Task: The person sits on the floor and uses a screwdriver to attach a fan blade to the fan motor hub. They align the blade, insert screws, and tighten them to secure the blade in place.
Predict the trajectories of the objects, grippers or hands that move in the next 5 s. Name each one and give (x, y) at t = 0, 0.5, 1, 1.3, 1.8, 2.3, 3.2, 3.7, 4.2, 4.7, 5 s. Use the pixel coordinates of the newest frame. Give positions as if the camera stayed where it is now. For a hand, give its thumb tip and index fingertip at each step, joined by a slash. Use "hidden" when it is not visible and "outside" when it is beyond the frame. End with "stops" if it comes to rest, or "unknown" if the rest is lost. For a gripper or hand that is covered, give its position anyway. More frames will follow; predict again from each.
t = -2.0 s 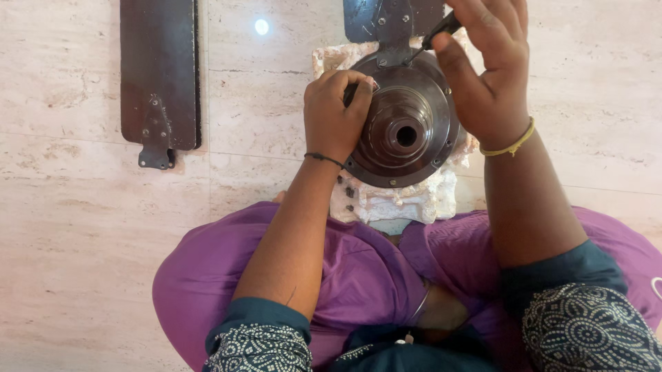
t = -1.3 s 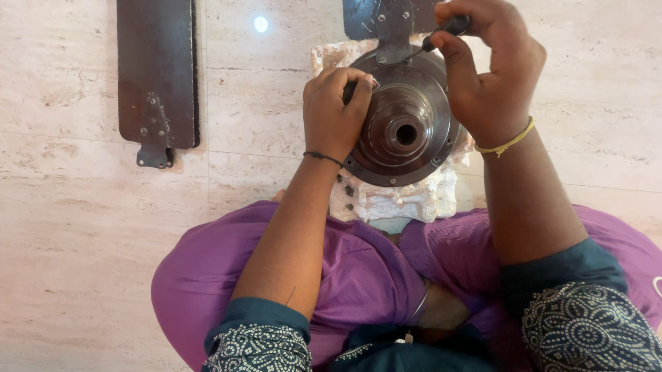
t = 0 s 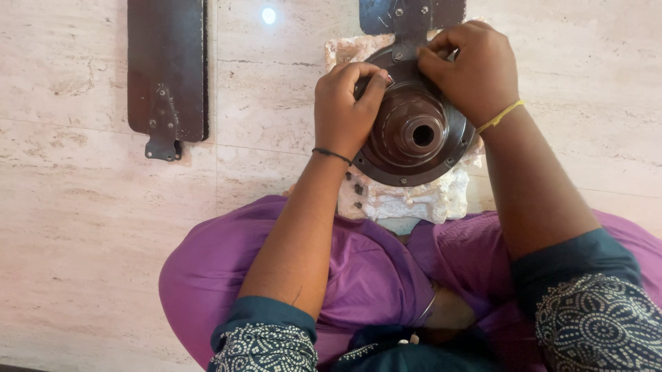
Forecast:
black-handled screwdriver: (451, 52) (491, 66) (631, 178) (579, 297) hidden hidden hidden (523, 230) (520, 231) (597, 222) (599, 192)
small metal screw: (423, 55) (328, 118) hidden hidden hidden hidden hidden hidden hidden hidden hidden
left hand: (384, 75)/(382, 78) (309, 44)/(326, 58) (371, 168)/(373, 165) (369, 183)/(363, 173) (352, 186)/(356, 180) (368, 197)/(349, 182) (355, 169)/(352, 167) (352, 173)/(350, 170) (352, 180)/(361, 168) (392, 185)/(366, 145) (437, 189)/(419, 114)
right hand: (424, 52)/(435, 52) (430, 68)/(447, 50) (570, 172)/(574, 165) (527, 280)/(536, 268) (493, 252)/(495, 232) (483, 258)/(481, 236) (488, 259)/(485, 234) (513, 235)/(494, 213) (512, 236)/(489, 214) (574, 211)/(586, 177) (598, 178)/(627, 146)

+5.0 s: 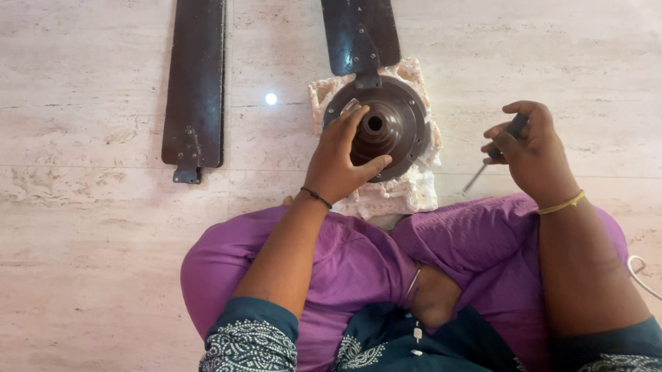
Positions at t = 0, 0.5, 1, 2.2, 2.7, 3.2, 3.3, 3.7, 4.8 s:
black-handled screwdriver: (499, 148) (408, 87) (369, 77) (366, 73) (366, 70) (366, 70) (364, 69) hidden hidden
left hand: (389, 158)/(365, 108) (376, 156)/(366, 115) (371, 151)/(364, 113) (372, 152)/(365, 114) (371, 151)/(363, 114) stops
right hand: (493, 137)/(503, 114) (412, 89)/(432, 74) (373, 80)/(373, 71) (366, 75)/(370, 67) (365, 74)/(367, 64) (364, 71)/(365, 62) (359, 70)/(364, 62) (356, 61)/(355, 52) (360, 70)/(364, 57)

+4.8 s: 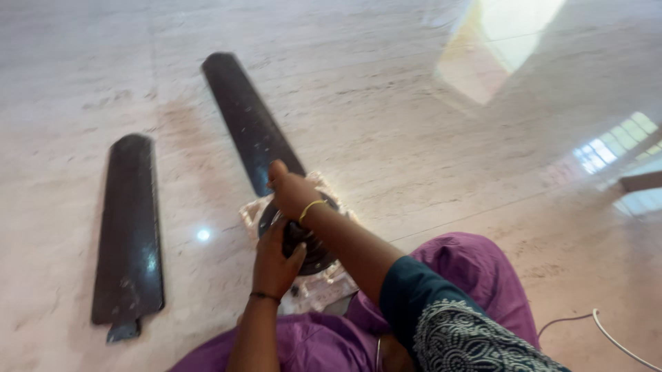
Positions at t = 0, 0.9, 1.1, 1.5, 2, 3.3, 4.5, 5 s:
black-handled screwdriver: hidden (281, 184) (278, 184) (277, 185) (263, 191) (262, 192) (261, 188) (264, 186)
small metal screw: hidden (273, 203) (271, 201) (265, 203) (263, 204) (256, 208) stops
left hand: (303, 245)/(289, 214) (239, 235)/(243, 221) (253, 234)/(252, 226) (253, 234)/(251, 224) (256, 233)/(250, 224) (260, 233)/(252, 224) (264, 234)/(256, 226) (265, 236)/(256, 227)
right hand: (278, 187)/(278, 177) (279, 183)/(281, 177) (277, 178)/(282, 173) (278, 182)/(272, 179) (262, 182)/(263, 177) (255, 185)/(260, 176) (255, 187)/(250, 177) (261, 173)/(253, 165)

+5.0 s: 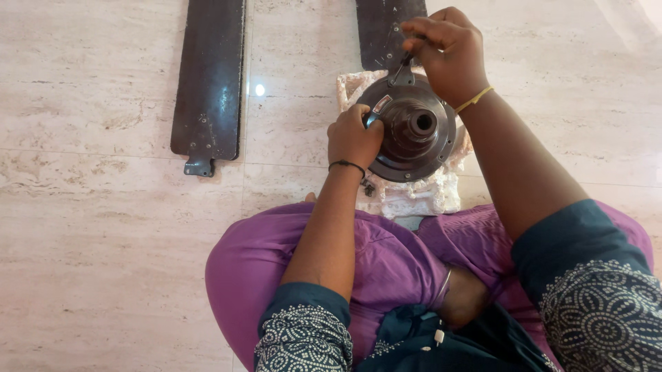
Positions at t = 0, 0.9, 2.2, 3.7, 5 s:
black-handled screwdriver: (408, 58) (407, 55) (409, 56) (409, 56) (421, 58)
left hand: (376, 122)/(367, 109) (378, 123)/(367, 110) (379, 123)/(371, 113) (378, 123)/(371, 115) (382, 114)/(366, 95)
right hand: (412, 40)/(408, 24) (407, 37)/(403, 16) (400, 42)/(409, 20) (411, 45)/(406, 18) (447, 55)/(448, 45)

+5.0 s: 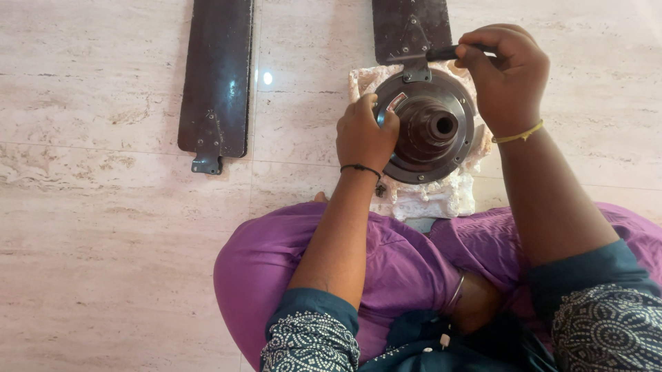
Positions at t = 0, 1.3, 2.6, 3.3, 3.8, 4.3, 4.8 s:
black-handled screwdriver: (434, 55) (344, 80) (316, 91) (334, 68) (339, 70) (344, 78) (352, 81)
left hand: (391, 112)/(375, 92) (367, 82)/(379, 84) (342, 90)/(356, 93) (360, 74)/(370, 81) (366, 75)/(376, 80) (370, 84)/(378, 89) (378, 84)/(380, 97)
right hand: (463, 51)/(463, 40) (495, 82)/(490, 77) outside (377, 189)/(376, 183) (369, 192)/(372, 192) (374, 191)/(375, 188) (378, 191)/(377, 185)

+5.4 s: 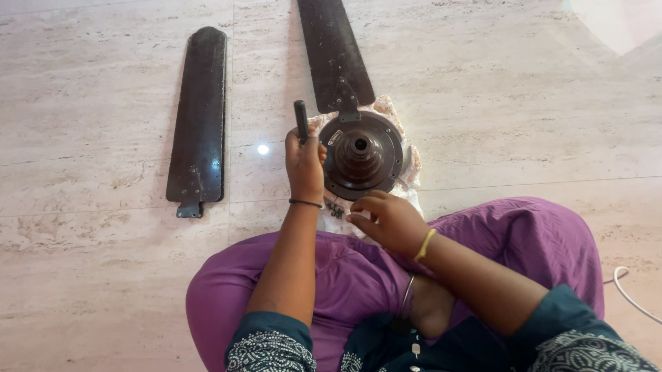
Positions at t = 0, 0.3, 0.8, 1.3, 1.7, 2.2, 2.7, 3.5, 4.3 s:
black-handled screwdriver: (302, 130) (405, 167) (446, 223) (469, 226) (467, 226) (445, 235) (442, 231) (447, 246) (405, 226)
dark brown fan blade: (332, 45) (332, 45) (332, 45) (343, 44) (338, 55) (321, 46) (300, 47) (237, 123) (256, 98)
left hand: (312, 132)/(316, 130) (403, 180)/(403, 161) (355, 137)/(354, 134) (362, 105)/(331, 99) (356, 112)/(326, 98) (333, 99)/(298, 81) (293, 107)/(268, 81) (219, 215)/(168, 186) (244, 175)/(216, 153)
right hand: (352, 220)/(355, 213) (389, 217)/(381, 192) (387, 205)/(388, 198) (405, 210)/(416, 194) (408, 212)/(417, 195) (400, 225)/(405, 209) (398, 218)/(402, 205) (402, 233)/(404, 224) (386, 230)/(387, 223)

